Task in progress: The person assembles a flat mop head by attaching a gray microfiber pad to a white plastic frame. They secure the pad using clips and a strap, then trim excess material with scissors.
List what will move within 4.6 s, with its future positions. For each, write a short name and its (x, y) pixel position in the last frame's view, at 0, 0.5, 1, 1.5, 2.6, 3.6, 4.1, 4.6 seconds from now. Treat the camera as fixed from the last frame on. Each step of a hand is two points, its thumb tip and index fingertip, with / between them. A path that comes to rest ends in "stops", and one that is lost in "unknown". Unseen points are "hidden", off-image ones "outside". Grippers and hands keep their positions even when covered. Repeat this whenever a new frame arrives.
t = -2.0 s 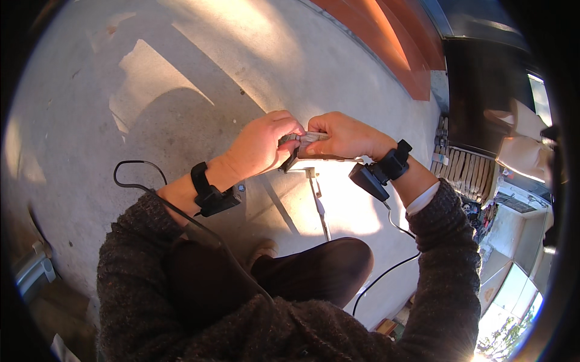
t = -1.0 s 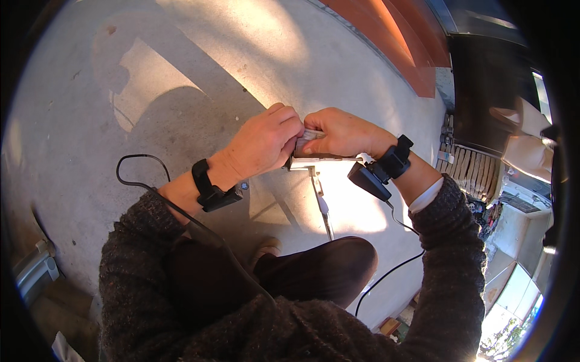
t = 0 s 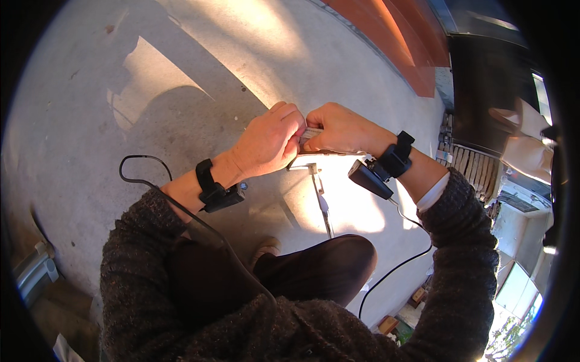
left hand: (292, 138)/(295, 133) (290, 133)/(291, 128) (287, 130)/(287, 124) (289, 135)/(291, 129) (289, 130)/(291, 126) (299, 125)/(300, 119) (317, 142)/(313, 125) (313, 133)/(308, 121)
right hand: (308, 148)/(317, 141) (305, 144)/(316, 139) (301, 141)/(317, 135) (299, 145)/(309, 140) (304, 143)/(313, 139) (336, 143)/(327, 117) (329, 138)/(329, 124) (320, 131)/(322, 121)

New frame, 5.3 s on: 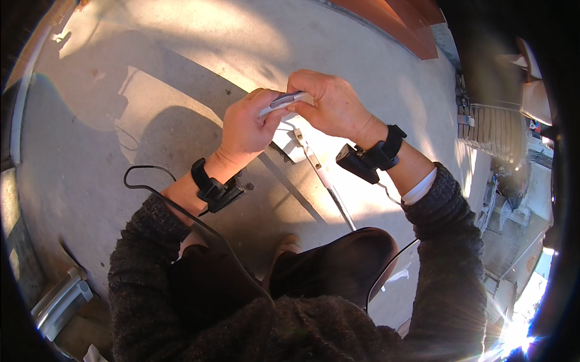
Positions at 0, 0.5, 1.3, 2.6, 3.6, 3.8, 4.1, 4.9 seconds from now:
flat mop with white head and metal pole: (295, 132) (294, 132) (313, 129) (293, 128) (261, 133) (262, 132) (229, 144) (225, 151)
left hand: (285, 109)/(283, 99) (282, 108)/(275, 100) (252, 92)/(249, 99) (233, 108)/(224, 95) (203, 132)/(194, 129) (203, 133)/(194, 130) (202, 133)/(196, 134) (191, 139)/(192, 141)
right hand: (293, 105)/(294, 93) (293, 104)/(290, 87) (248, 134)/(287, 66) (229, 126)/(257, 66) (201, 130)/(206, 114) (202, 131)/(206, 115) (201, 131)/(206, 115) (197, 141)/(197, 124)

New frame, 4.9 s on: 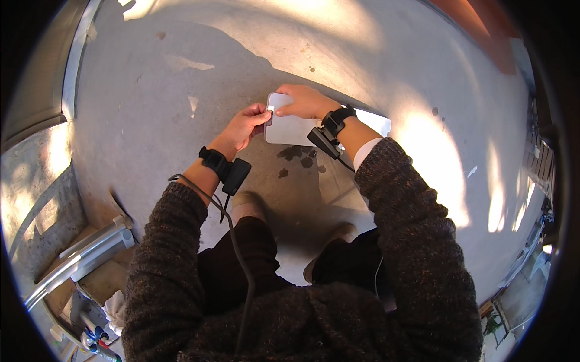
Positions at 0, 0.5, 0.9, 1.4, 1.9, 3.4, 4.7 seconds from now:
flat mop with white head and metal pole: (304, 129) (323, 142) (327, 160) (215, 277) (209, 359) hidden hidden
left hand: (270, 112)/(269, 114) (301, 126)/(298, 121) (285, 136)/(280, 131) (156, 258)/(151, 236) (125, 335)/(110, 305) unknown
right hand: (276, 114)/(276, 96) (306, 120)/(304, 105) (306, 116)/(303, 98) (162, 229)/(164, 169) (111, 304)/(108, 240) unknown

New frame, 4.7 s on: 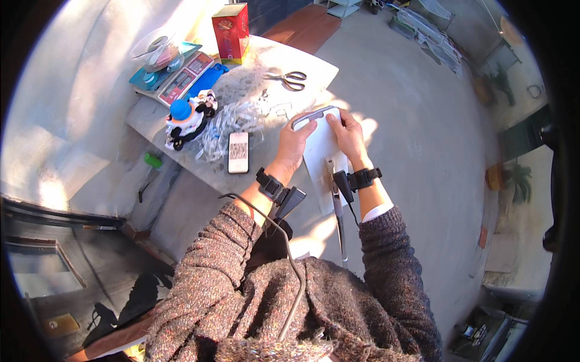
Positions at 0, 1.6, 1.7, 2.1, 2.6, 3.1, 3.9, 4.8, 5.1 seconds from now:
flat mop with white head and metal pole: (326, 158) (283, 98) (283, 98) (283, 98) (283, 97) (283, 100) (283, 99) (288, 101) (289, 102)
black-handled scissors: (288, 80) (295, 56) (294, 55) (287, 49) (285, 49) (294, 59) (296, 72) (301, 80) (305, 74)
left hand: (316, 125)/(312, 116) (267, 78)/(263, 75) (267, 78)/(263, 75) (269, 79)/(264, 76) (270, 78)/(267, 76) (270, 77)/(266, 76) (268, 77)/(264, 74) (274, 80)/(271, 78) (277, 81)/(274, 78)
right hand: (329, 117)/(327, 112) (305, 68)/(296, 57) (303, 67)/(295, 56) (296, 56)/(289, 51) (293, 56)/(290, 51) (300, 74)/(295, 60) (296, 89)/(297, 73) (302, 98)/(302, 84) (309, 98)/(307, 82)

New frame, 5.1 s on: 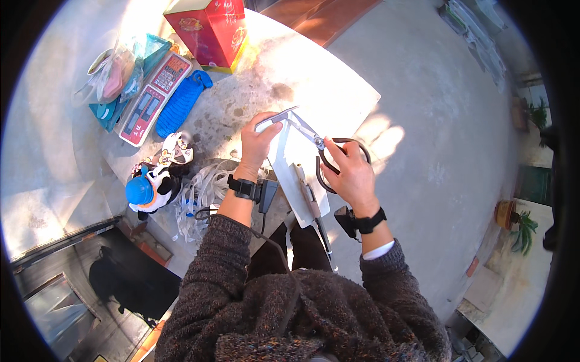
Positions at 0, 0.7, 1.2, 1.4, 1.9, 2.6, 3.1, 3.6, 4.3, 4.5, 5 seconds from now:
flat mop with white head and metal pole: (295, 165) (294, 160) (295, 164) (288, 160) (341, 167) (433, 212) (439, 204) (423, 199) (407, 175) (389, 174) (353, 172)
gray microfiber mop pad: hidden hidden hidden hidden (372, 155) (449, 188) (448, 187) (427, 149) (443, 180) (426, 188) (387, 178)
black-handled scissors: (325, 148) (328, 117) stops
left hand: (281, 125)/(278, 114) (275, 122)/(272, 107) (268, 119)/(266, 106) (265, 118)/(262, 105) (285, 115)/(283, 95) (408, 199)/(415, 154) (440, 201)/(436, 185) (419, 168)/(408, 155) (436, 207)/(434, 188) (420, 208)/(420, 189) (382, 200)/(382, 179)
right hand: (325, 167)/(327, 142) (325, 130)/(327, 108) (336, 208)/(336, 210) (316, 225)/(318, 215) (375, 224)/(382, 221) (459, 219)/(467, 210) (464, 204)/(468, 205) (467, 236)/(475, 233) (394, 216)/(399, 216) (380, 211)/(386, 210) (350, 198)/(358, 193)

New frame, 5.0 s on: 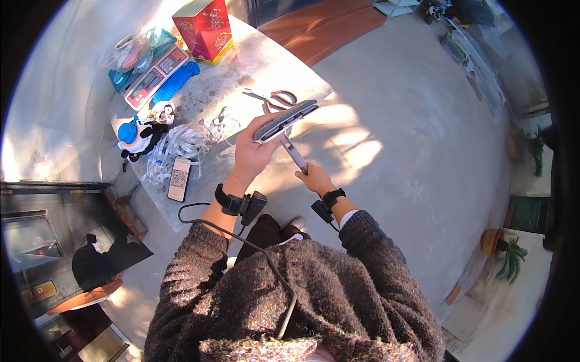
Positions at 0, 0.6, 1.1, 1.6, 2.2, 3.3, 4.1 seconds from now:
flat mop with white head and metal pole: (285, 136) (274, 131) (275, 131) (271, 133) (269, 141) stops
gray microfiber mop pad: (285, 116) (273, 113) (270, 109) (263, 110) (270, 122) (262, 113) (266, 110)
left hand: (283, 135)/(280, 116) (261, 135)/(270, 110) (242, 114)/(249, 108) (251, 131)/(255, 107) (247, 136)/(249, 128) (241, 124)/(243, 119) (256, 118)/(258, 106)
right hand: (295, 174)/(305, 172) (291, 118)/(300, 88) (294, 116)/(300, 93) (291, 127)/(296, 111) (292, 124)/(296, 122) (287, 112)/(288, 112) (280, 118)/(282, 110)

